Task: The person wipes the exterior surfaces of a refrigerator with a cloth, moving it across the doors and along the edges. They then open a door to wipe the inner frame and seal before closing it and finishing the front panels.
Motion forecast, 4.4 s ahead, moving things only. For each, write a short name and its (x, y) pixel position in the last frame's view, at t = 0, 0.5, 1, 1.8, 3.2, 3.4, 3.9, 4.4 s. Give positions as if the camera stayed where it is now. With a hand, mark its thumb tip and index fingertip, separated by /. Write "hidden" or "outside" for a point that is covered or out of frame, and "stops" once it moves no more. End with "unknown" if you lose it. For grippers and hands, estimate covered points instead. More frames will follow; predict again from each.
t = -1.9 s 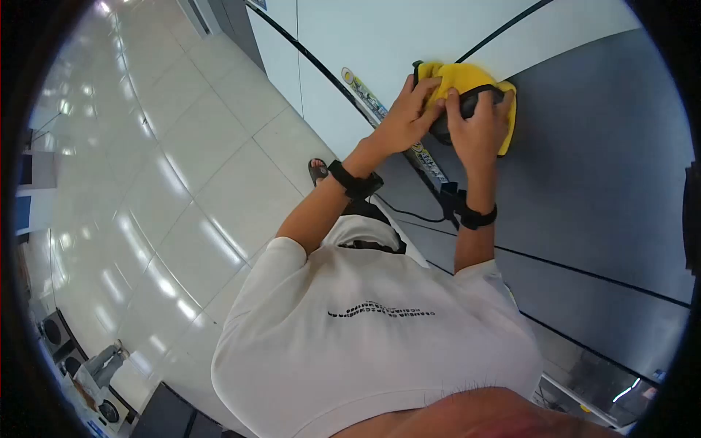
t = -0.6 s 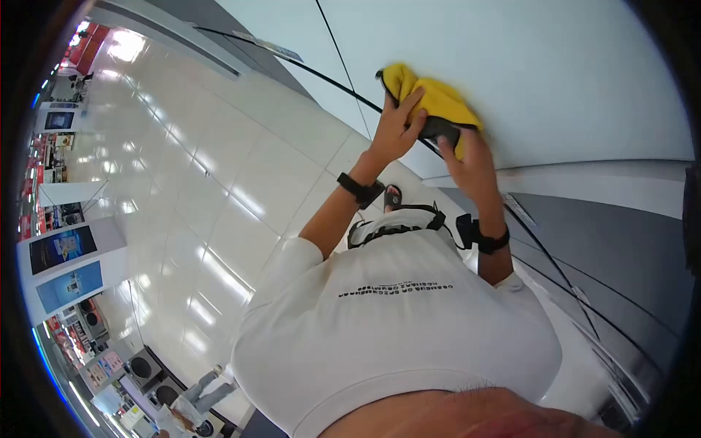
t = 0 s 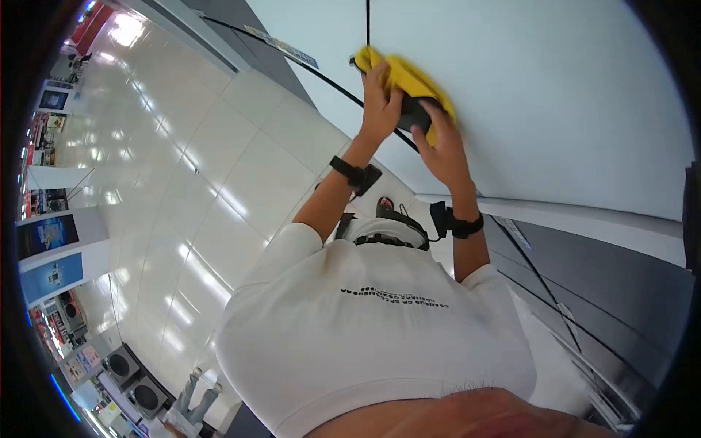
yellow and grey cleaning cloth: (411, 90) (388, 36) (344, 45) (361, 82) (276, 33) outside (232, 0) outside
left hand: (400, 88)/(385, 65) (380, 37)/(353, 1) (340, 48)/(310, 19) (365, 107)/(369, 95) (293, 43)/(293, 28) (254, 4)/outside (240, 4)/outside outside
right hand: (417, 128)/(423, 101) (397, 63)/(415, 46) (351, 61)/(363, 45) (330, 81)/(334, 72) (268, 36)/(273, 22) (237, 5)/outside (235, 11)/outside outside

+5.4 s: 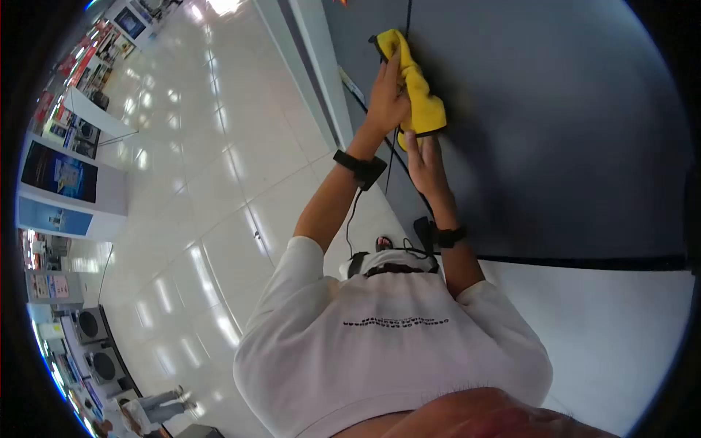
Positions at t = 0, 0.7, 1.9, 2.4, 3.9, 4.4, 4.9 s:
yellow and grey cleaning cloth: (416, 90) (393, 64) (375, 54) (379, 86) (264, 4) (271, 15) (271, 22)
left hand: (417, 85)/(398, 48) (388, 65)/(375, 34) (374, 62)/(365, 36) (385, 96)/(375, 72) (250, 11)/(242, 8) (264, 20)/(262, 14) (273, 31)/(270, 21)
right hand: (408, 134)/(414, 117) (378, 104)/(382, 91) (365, 72)/(374, 69) (369, 91)/(384, 88) (262, 16)/(266, 7) (268, 23)/(276, 11) (266, 26)/(268, 19)

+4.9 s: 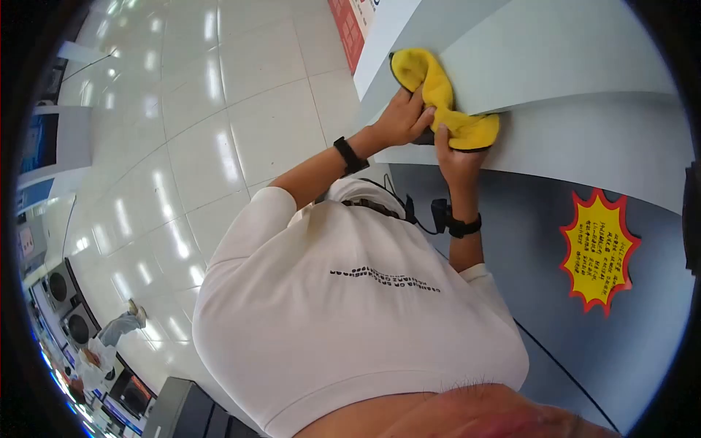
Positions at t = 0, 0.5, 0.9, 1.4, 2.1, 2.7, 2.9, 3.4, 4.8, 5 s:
yellow and grey cleaning cloth: (445, 104) (487, 75) (454, 89) (471, 71) (420, 105) (422, 53) (426, 56) (424, 65) (432, 62) (405, 71)
left hand: (432, 114)/(432, 79) (457, 99)/(465, 46) (420, 78)/(423, 57) (437, 48)/(438, 11) (408, 100)/(394, 63) (445, 1)/outside outside (408, 17)/(418, 9) (438, 19)/outside (408, 56)/(417, 40)
right hand: (442, 125)/(452, 112) (488, 84)/(518, 76) (464, 94)/(491, 87) (488, 96)/(522, 94) (426, 110)/(436, 101) (440, 80)/(446, 88) (431, 84)/(439, 96) (398, 73)/(426, 81) (409, 83)/(418, 76) (386, 96)/(393, 94)

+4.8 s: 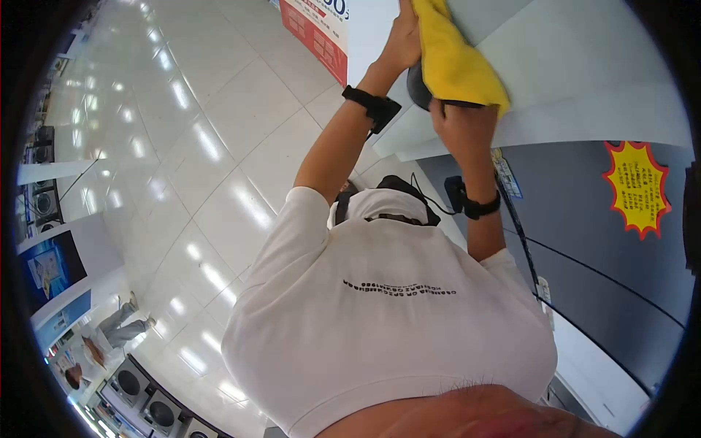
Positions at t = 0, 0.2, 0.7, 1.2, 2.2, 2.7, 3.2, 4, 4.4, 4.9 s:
yellow and grey cleaning cloth: (455, 66) (418, 75) (438, 57) (408, 73) outside outside outside outside outside outside
left hand: (442, 19)/outside (412, 58)/(412, 39) (434, 10)/outside (405, 62)/(405, 55) outside outside outside outside outside outside
right hand: (441, 93)/(448, 83) (414, 107)/(420, 103) (417, 91)/(428, 74) (391, 100)/(403, 83) outside (384, 5)/(381, 12) outside outside outside outside

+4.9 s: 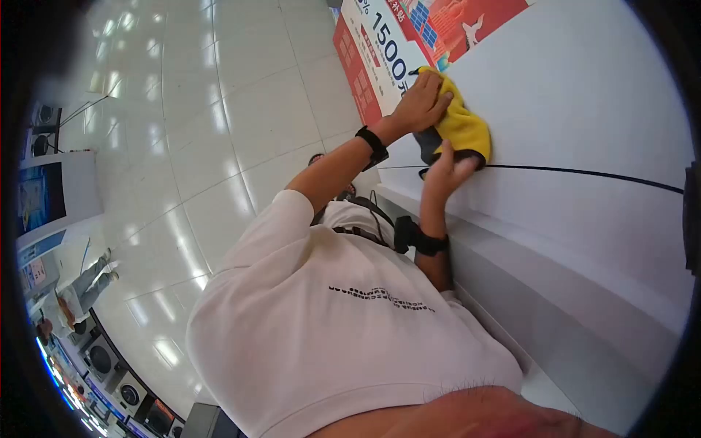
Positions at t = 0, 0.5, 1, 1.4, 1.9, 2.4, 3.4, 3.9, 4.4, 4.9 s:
yellow and grey cleaning cloth: (457, 123) (473, 123) (480, 122) (443, 144) (451, 110) (427, 86) outside outside outside outside
left hand: (452, 99)/(441, 87) (460, 97)/(452, 79) (464, 97)/(464, 106) (425, 149)/(431, 150) (434, 85)/(429, 93) (413, 75)/(418, 77) outside outside outside outside
right hand: (446, 139)/(466, 135) (472, 119)/(484, 128) (471, 128)/(482, 129) (434, 131)/(446, 132) (445, 111)/(456, 121) (406, 84)/(434, 74) outside outside outside outside

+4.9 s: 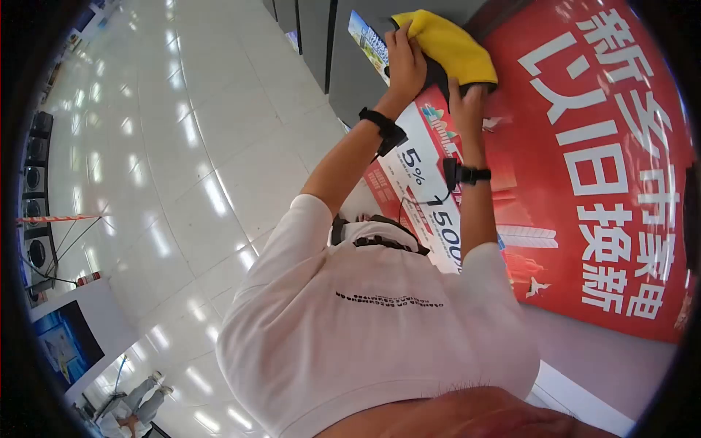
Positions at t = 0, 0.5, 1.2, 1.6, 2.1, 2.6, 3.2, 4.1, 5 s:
yellow and grey cleaning cloth: (449, 50) (432, 45) (437, 22) (439, 1) outside outside outside outside outside
dark grey refrigerator door: (422, 7) (422, 7) (422, 7) (422, 7) (422, 7) (422, 7) (422, 7) outside outside
left hand: (418, 44)/(412, 25) (410, 67)/(404, 45) (415, 21)/outside (415, 7)/outside outside outside outside outside outside
right hand: (453, 76)/(467, 66) (415, 51)/(434, 36) (432, 39)/(439, 27) (433, 7)/outside outside outside outside outside outside

